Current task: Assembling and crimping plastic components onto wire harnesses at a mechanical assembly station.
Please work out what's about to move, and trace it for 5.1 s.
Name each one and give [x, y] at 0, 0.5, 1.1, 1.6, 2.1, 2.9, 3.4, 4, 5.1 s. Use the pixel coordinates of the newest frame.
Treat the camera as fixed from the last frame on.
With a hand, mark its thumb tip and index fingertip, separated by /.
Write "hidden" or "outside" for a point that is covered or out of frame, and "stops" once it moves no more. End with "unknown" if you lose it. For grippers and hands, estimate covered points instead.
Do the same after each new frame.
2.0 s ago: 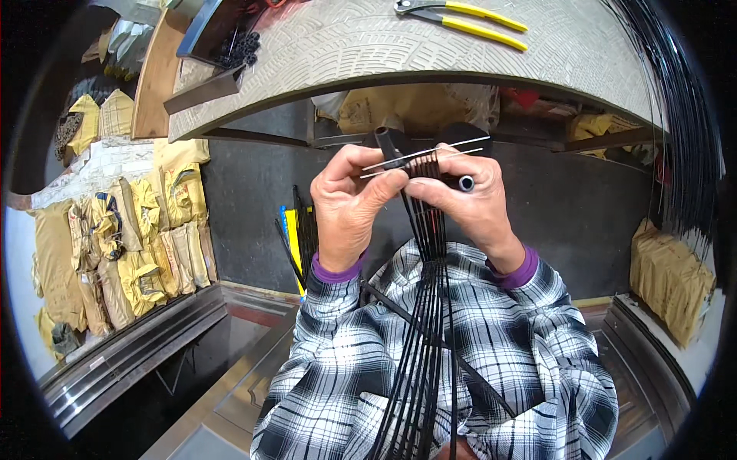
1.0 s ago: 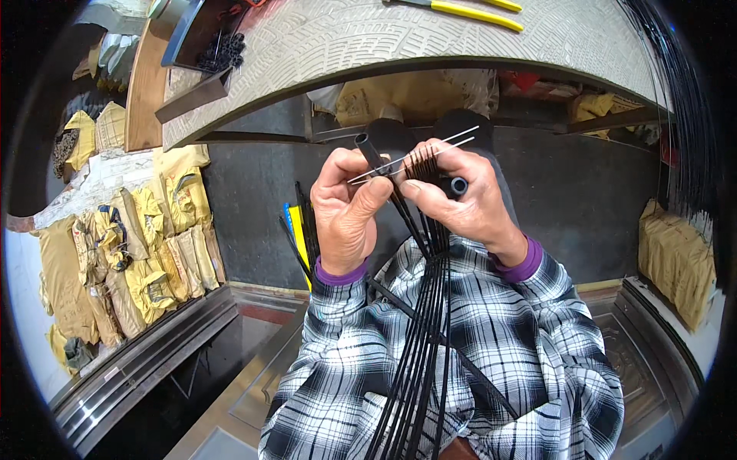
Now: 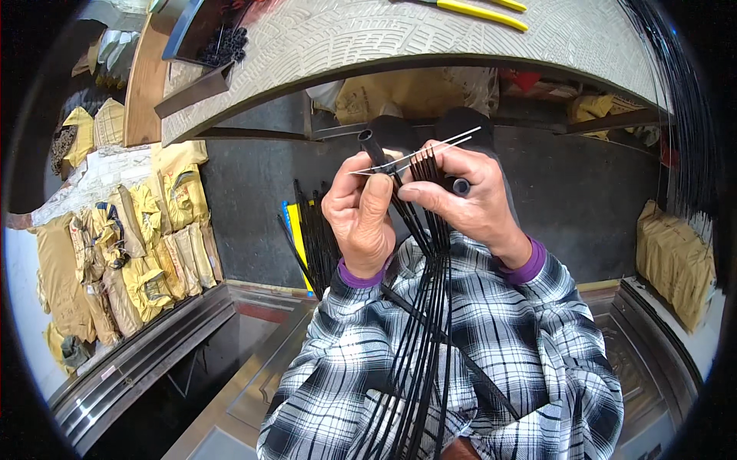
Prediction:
bundle of black ribs threaded on wire: [438, 267] [430, 266] [422, 266] [421, 272] [419, 272] [421, 273] [422, 273] [429, 264] [431, 266]
black plastic tubular sleeve: [458, 186] [519, 126] [402, 87] [395, 92] [402, 92] [391, 103] [383, 105] [319, 134] [316, 160]
left hand: [369, 181]/[371, 155] [400, 156]/[402, 119] [414, 160]/[411, 131] [416, 160]/[413, 129] [415, 153]/[410, 123] [412, 154]/[404, 124] [394, 162]/[393, 129] [333, 179]/[349, 148] [333, 206]/[348, 165]
right hand: [405, 197]/[411, 181] [546, 74]/[505, 83] [394, 111]/[361, 61] [409, 111]/[362, 51] [412, 108]/[371, 49] [407, 119]/[358, 67] [397, 148]/[400, 15] [378, 177]/[373, 172] [372, 197]/[359, 190]

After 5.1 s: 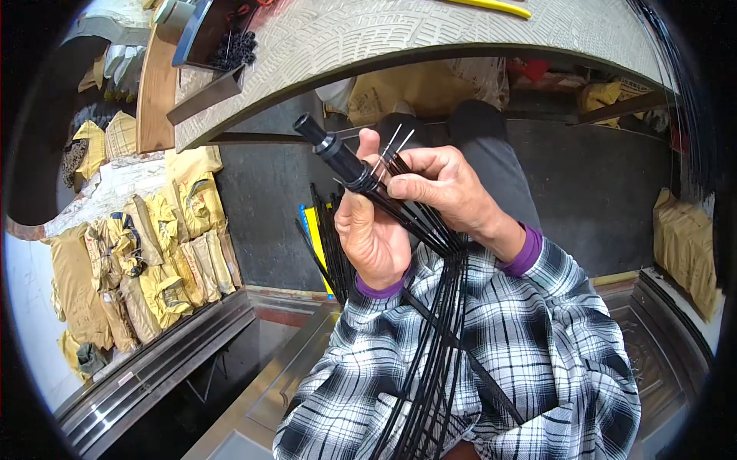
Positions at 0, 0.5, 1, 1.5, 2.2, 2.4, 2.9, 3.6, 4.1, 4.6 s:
bundle of black ribs threaded on wire: [454, 255] [433, 212] [374, 205] [351, 218] [361, 225] [366, 229] [365, 231] [358, 224] [361, 226] [362, 230]
black plastic tubular sleeve: [333, 152] [404, 70] [318, 134] [296, 165] [299, 173] [303, 179] [308, 178] [302, 195] [313, 203] [318, 211]
left hand: [352, 197]/[366, 156] [309, 240]/[349, 145] [344, 167]/[325, 138] [321, 190]/[309, 170] [324, 204]/[309, 177] [330, 206]/[316, 177] [337, 207]/[326, 182] [332, 220]/[323, 185] [335, 230]/[340, 184] [335, 241]/[340, 193]
right hand: [391, 187]/[377, 181] [420, 142]/[423, 139] [377, 171]/[389, 151] [363, 180]/[363, 167] [360, 198]/[364, 182] [361, 198]/[360, 186] [359, 199]/[368, 178] [363, 210]/[368, 198] [367, 213]/[372, 197] [370, 217]/[373, 202]

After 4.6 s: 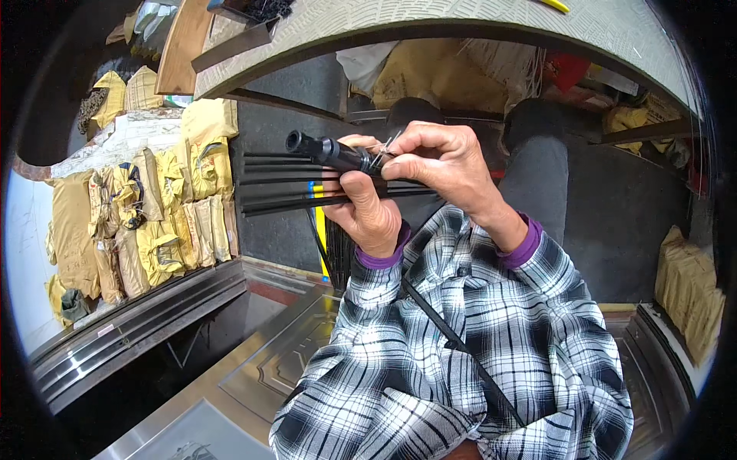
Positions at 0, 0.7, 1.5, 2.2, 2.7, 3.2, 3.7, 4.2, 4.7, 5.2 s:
bundle of black ribs threaded on wire: [374, 184] [363, 214] [378, 163] [402, 172] [438, 186] [438, 182] [435, 244] [430, 247] [429, 242] [431, 211]
black plastic tubular sleeve: [330, 153] [344, 196] [371, 141] [415, 161] [452, 172] [454, 170] [467, 244] [453, 245] [452, 232] [447, 199]
yellow-handled pincers: [553, 3] [553, 3] [553, 3] [552, 15] [533, 130] [526, 163] [538, 257] [535, 256] [533, 227] [512, 195]
left hand: [344, 183]/[357, 143] [369, 221]/[388, 173] [421, 144]/[398, 130] [440, 160]/[422, 153] [454, 191]/[428, 129] [461, 185]/[442, 161] [476, 274]/[498, 202] [472, 285]/[494, 212] [484, 265]/[495, 199] [491, 236]/[478, 170]
right hand: [385, 174]/[390, 159] [393, 213]/[398, 159] [454, 104]/[437, 76] [544, 63]/[541, 60] [551, 91]/[515, 84] [541, 113]/[536, 114] [580, 275]/[553, 250] [569, 286]/[542, 237] [571, 267]/[546, 200] [549, 210]/[535, 183]

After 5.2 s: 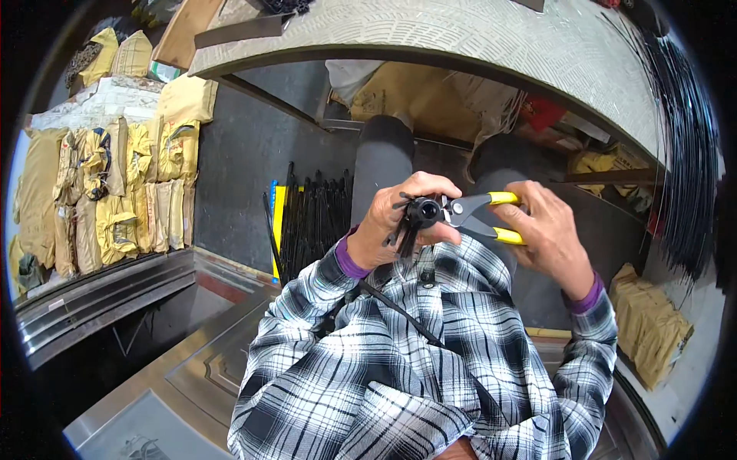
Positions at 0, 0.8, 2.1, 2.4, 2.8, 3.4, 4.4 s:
bundle of black ribs threaded on wire: [410, 221] [355, 205] [351, 201] [349, 216] [355, 203] [356, 198] [338, 158]
black plastic tubular sleeve: [426, 212] [362, 187] [348, 185] [363, 210] [375, 194] [382, 186] [348, 123]
yellow-handled pincers: [486, 215] [446, 142] [467, 185] [472, 218] [479, 208] [475, 183] [408, 202]
left hand: [460, 249]/[458, 190] [412, 195]/[387, 138] [403, 196]/[400, 159] [424, 239]/[421, 153] [426, 239]/[430, 176] [429, 213]/[427, 170] [322, 159]/[400, 155]
right hand: [512, 234]/[503, 208] [405, 208]/[415, 175] [467, 182]/[455, 152] [488, 253]/[481, 224] [485, 247]/[481, 177] [521, 193]/[499, 159] [432, 230]/[422, 225]

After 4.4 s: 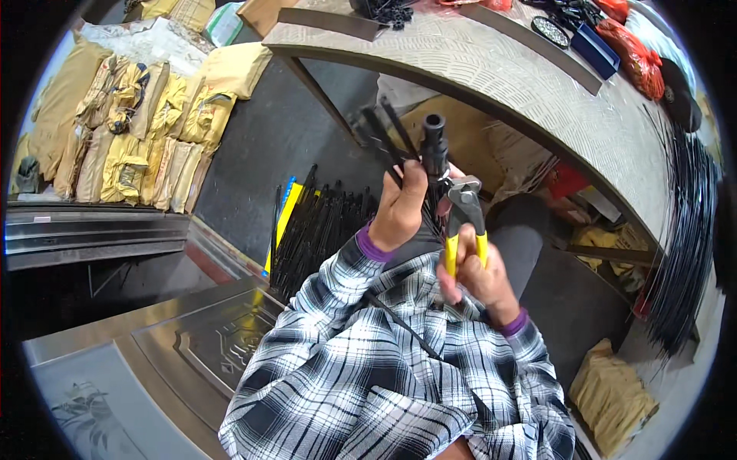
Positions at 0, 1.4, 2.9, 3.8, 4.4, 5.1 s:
bundle of black ribs threaded on wire: [415, 172] [425, 180] [439, 208] [451, 257] [436, 244] [416, 234]
black plastic tubular sleeve: [434, 145] [441, 172] [478, 186] [487, 240] [473, 229] [449, 214]
yellow-handled pincers: [465, 228] [551, 18] [565, 215] [584, 236] [571, 234] [539, 196]
left hand: [411, 168]/[461, 187] [431, 174]/[465, 176] [466, 206]/[489, 189] [479, 258]/[499, 234] [458, 242]/[483, 231] [439, 232]/[466, 214]
right hand: [470, 259]/[456, 254] [548, 37]/[558, 35] [500, 202]/[504, 193] [499, 254]/[506, 244] [481, 243]/[489, 237] [461, 235]/[468, 220]

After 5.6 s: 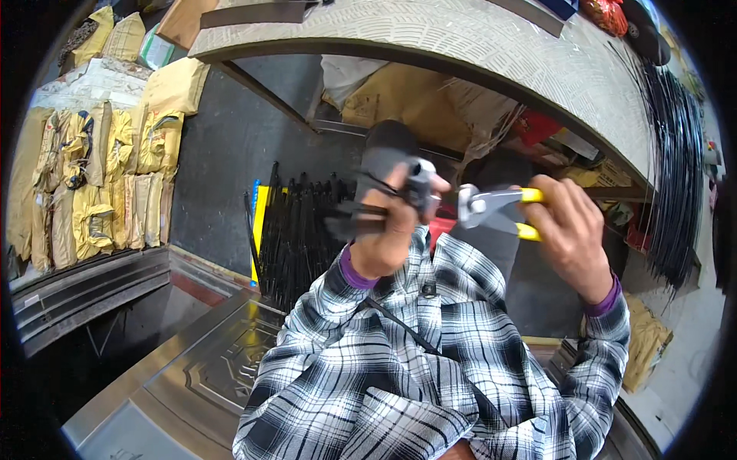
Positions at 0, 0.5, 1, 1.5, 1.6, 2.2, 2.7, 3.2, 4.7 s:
bundle of black ribs threaded on wire: [374, 212] [389, 212] [375, 212] [398, 213] [400, 206] [269, 146] hidden hidden hidden
black plastic tubular sleeve: [418, 184] [421, 186] [412, 187] [435, 194] [434, 184] hidden hidden hidden hidden
yellow-handled pincers: [512, 210] [516, 190] [492, 198] [531, 218] [528, 205] [558, 57] stops
bundle of black ribs threaded on wire: hidden hidden hidden hidden hidden hidden [548, 143] [508, 161] [433, 85]
left hand: [403, 207]/[440, 174] [418, 211]/[450, 174] [395, 206]/[437, 165] [422, 213]/[459, 195] [417, 207]/[451, 183] [242, 152]/[311, 88] [497, 179]/[468, 113] [519, 183]/[514, 140] [439, 88]/[436, 77]
right hand: [535, 214]/[531, 202] [541, 187]/[524, 145] [518, 203]/[504, 181] [557, 243]/[542, 229] [554, 235]/[536, 220] [487, 163]/[486, 139] [520, 119]/[512, 140] [527, 174]/[509, 102] outside

